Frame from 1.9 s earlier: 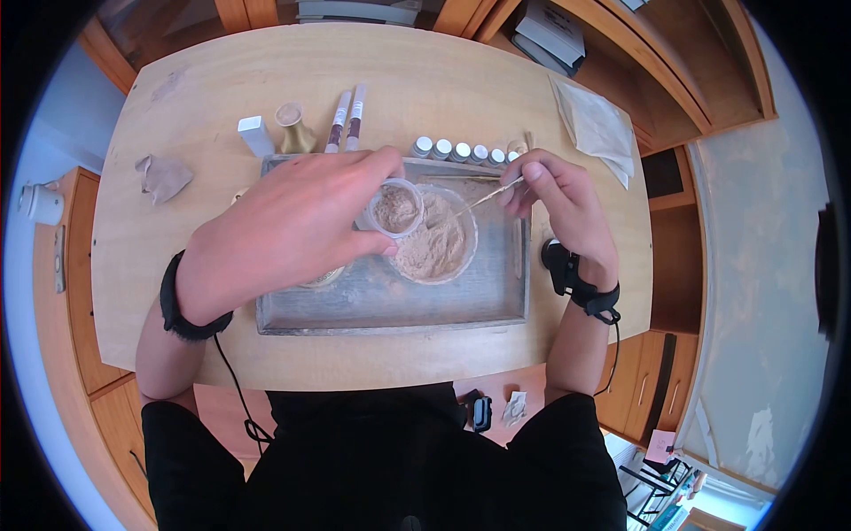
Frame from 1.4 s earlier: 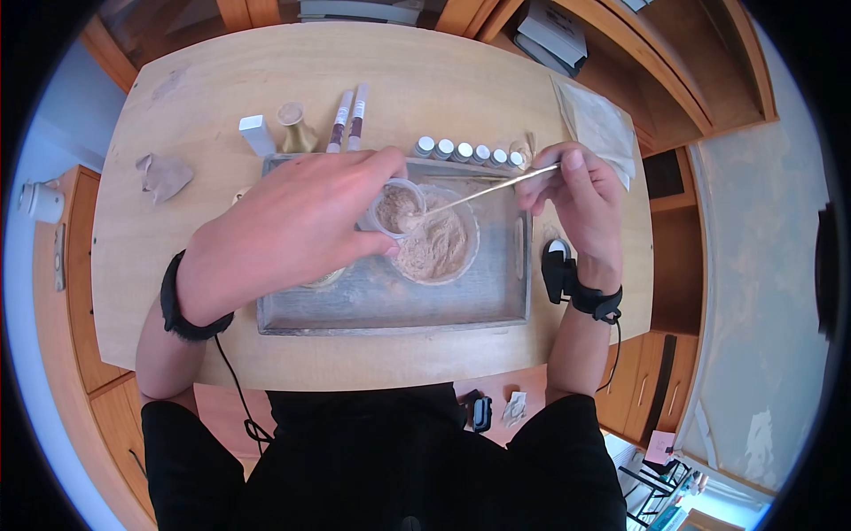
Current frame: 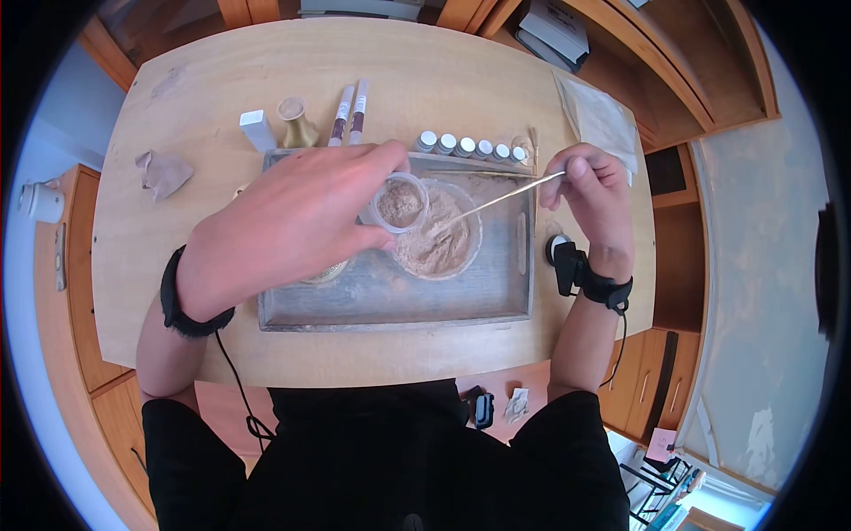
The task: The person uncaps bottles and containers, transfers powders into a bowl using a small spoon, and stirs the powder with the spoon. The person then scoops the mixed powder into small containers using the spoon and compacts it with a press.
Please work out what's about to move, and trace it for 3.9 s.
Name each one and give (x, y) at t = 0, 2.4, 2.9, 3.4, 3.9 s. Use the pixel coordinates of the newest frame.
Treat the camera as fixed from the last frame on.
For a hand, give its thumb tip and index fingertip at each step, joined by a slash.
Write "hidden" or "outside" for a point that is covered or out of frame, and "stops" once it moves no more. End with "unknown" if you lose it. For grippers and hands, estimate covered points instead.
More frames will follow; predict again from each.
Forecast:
long thin brass spoon: (500, 199) (487, 207) (472, 191) (506, 206) (482, 222)
right hand: (570, 159)/(544, 168) (538, 183)/(520, 183) (553, 167)/(529, 165) (573, 181)/(561, 186) (520, 226)/(518, 220)

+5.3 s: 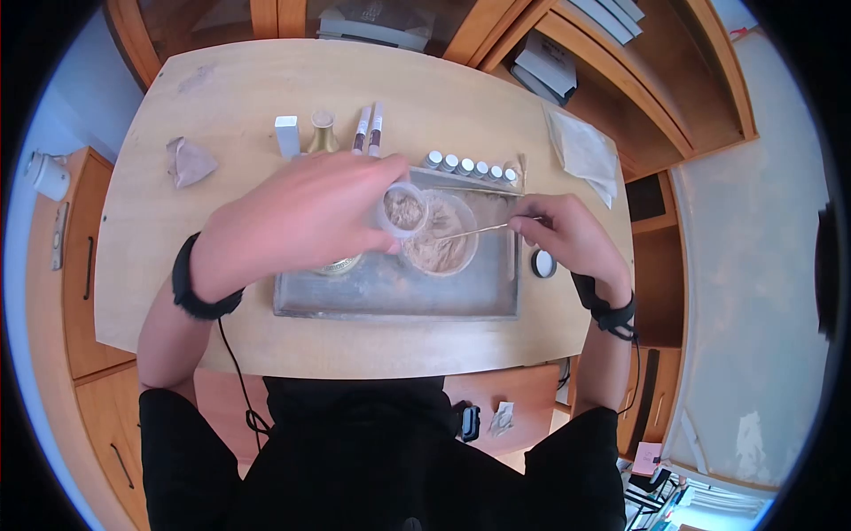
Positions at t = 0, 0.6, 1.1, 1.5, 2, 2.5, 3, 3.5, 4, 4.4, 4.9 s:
small clear plastic jar: (402, 210) (384, 250) (377, 253) (378, 256) (410, 207) (408, 196) (405, 194) (415, 201) (409, 196) (408, 196) (415, 200)
long thin brass spoon: (481, 230) (487, 220) (473, 209) (479, 219) (482, 193) (501, 194) (478, 215) (475, 191) (483, 208) (472, 225) (481, 205)
left hand: (383, 245)/(388, 190) (376, 280)/(379, 232) (366, 285)/(376, 231) (368, 291)/(380, 234) (391, 238)/(400, 182) (386, 221)/(404, 177) (378, 219)/(402, 175) (392, 226)/(415, 180) (386, 223)/(408, 175) (384, 224)/(407, 176) (389, 227)/(413, 180)
right hand: (515, 225)/(514, 226) (526, 208)/(523, 215) (520, 202)/(515, 198) (518, 204)/(513, 211) (530, 184)/(526, 179) (540, 175)/(537, 176) (503, 200)/(498, 198) (522, 169)/(517, 179) (509, 194)/(504, 190) (501, 214)/(495, 211) (524, 186)/(522, 190)

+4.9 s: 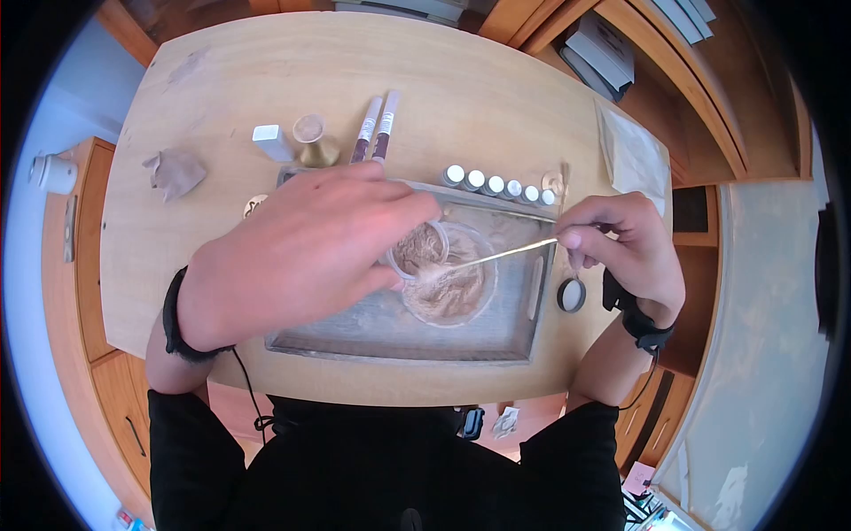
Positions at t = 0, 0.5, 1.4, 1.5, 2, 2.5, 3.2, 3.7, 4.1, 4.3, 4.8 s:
long thin brass spoon: (503, 254) (501, 246) (499, 259) (499, 253) (528, 252) (505, 249) (515, 268) (498, 251) (516, 257) (520, 257) (513, 256)
right hand: (561, 239)/(557, 239) (553, 234)/(551, 227) (557, 231)/(553, 238) (562, 223)/(555, 233) (594, 220)/(586, 231) (548, 235)/(545, 226) (563, 253)/(557, 250) (535, 246)/(532, 238) (559, 241)/(559, 244) (575, 238)/(571, 243) (564, 239)/(565, 238)

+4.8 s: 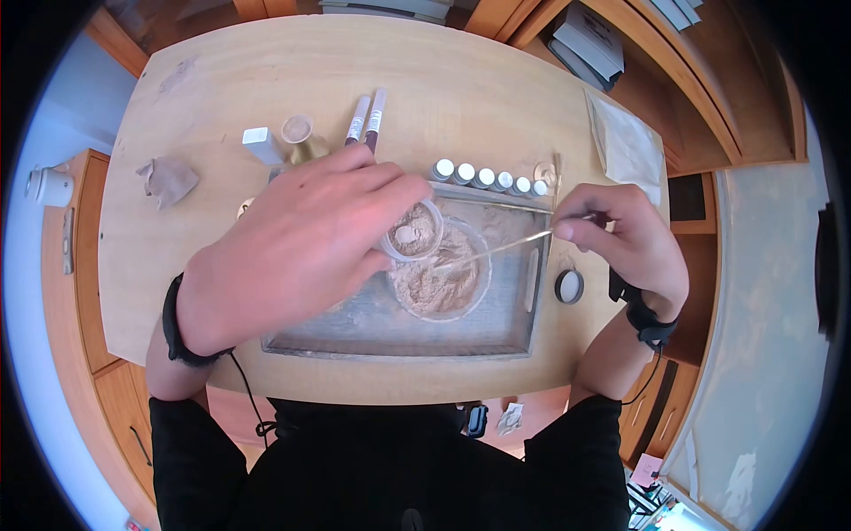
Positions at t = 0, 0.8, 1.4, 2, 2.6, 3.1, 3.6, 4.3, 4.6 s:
small clear plastic jar: (412, 231) (421, 248) (411, 236) (413, 242) (412, 238) (405, 238) (413, 250) (404, 239) (404, 241)
long thin brass spoon: (505, 247) (506, 252) (495, 248) (516, 260) (492, 241) (501, 258) (500, 244) (478, 255) (511, 252)
left hand: (370, 254)/(415, 198) (375, 267)/(426, 216) (373, 259)/(417, 202) (368, 264)/(413, 209) (369, 262)/(415, 206) (362, 260)/(407, 205) (370, 270)/(416, 219) (362, 261)/(404, 205) (362, 261)/(405, 208)
right hand: (556, 228)/(558, 227) (557, 227)/(554, 232) (539, 230)/(541, 225) (561, 229)/(560, 232) (545, 220)/(548, 218) (544, 230)/(545, 232) (558, 204)/(559, 229) (513, 233)/(515, 230) (558, 221)/(557, 229)

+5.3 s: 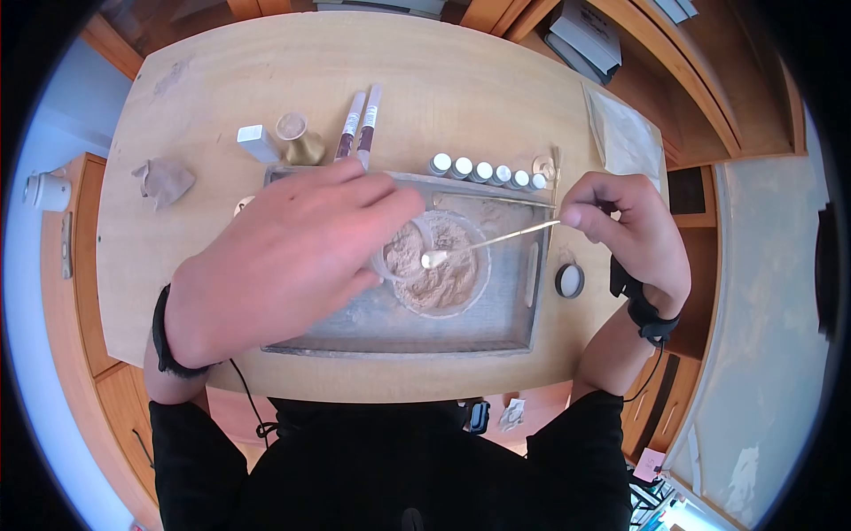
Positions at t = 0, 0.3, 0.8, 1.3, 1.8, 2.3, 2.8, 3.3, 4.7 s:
small clear plastic jar: (402, 250) (404, 238) (402, 239) (419, 255) (405, 236) (394, 238) (393, 244) (414, 251) (400, 247)
long thin brass spoon: (505, 238) (521, 240) (481, 262) (497, 238) (521, 241) (495, 240) (500, 227) (513, 201) (530, 216)
left hand: (359, 266)/(402, 210) (359, 259)/(401, 207) (354, 259)/(396, 207) (374, 274)/(421, 222) (363, 260)/(400, 205) (346, 259)/(382, 202) (347, 263)/(380, 210) (370, 275)/(401, 218) (361, 269)/(392, 216)
right hand: (561, 214)/(567, 215) (573, 220)/(577, 219) (520, 235)/(525, 232) (548, 205)/(554, 218) (582, 223)/(587, 224) (508, 228)/(510, 226) (507, 192)/(511, 204) (560, 170)/(551, 178) (590, 178)/(568, 193)

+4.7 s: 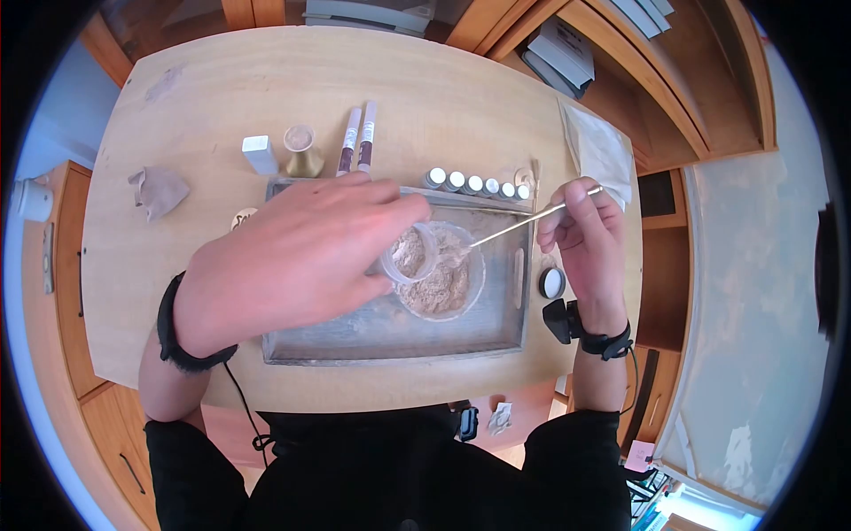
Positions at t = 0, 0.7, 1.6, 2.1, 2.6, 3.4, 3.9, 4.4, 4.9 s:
long thin brass spoon: (521, 223) (491, 254) (493, 256) (517, 226) (512, 241) (511, 232) (490, 263) (508, 242) (493, 264)
right hand: (574, 188)/(554, 201) (516, 214)/(509, 232) (515, 222)/(507, 237) (580, 195)/(552, 212) (544, 215)/(529, 228) (584, 219)/(555, 226) (517, 228)/(509, 245) (566, 235)/(538, 240) (518, 235)/(509, 249)

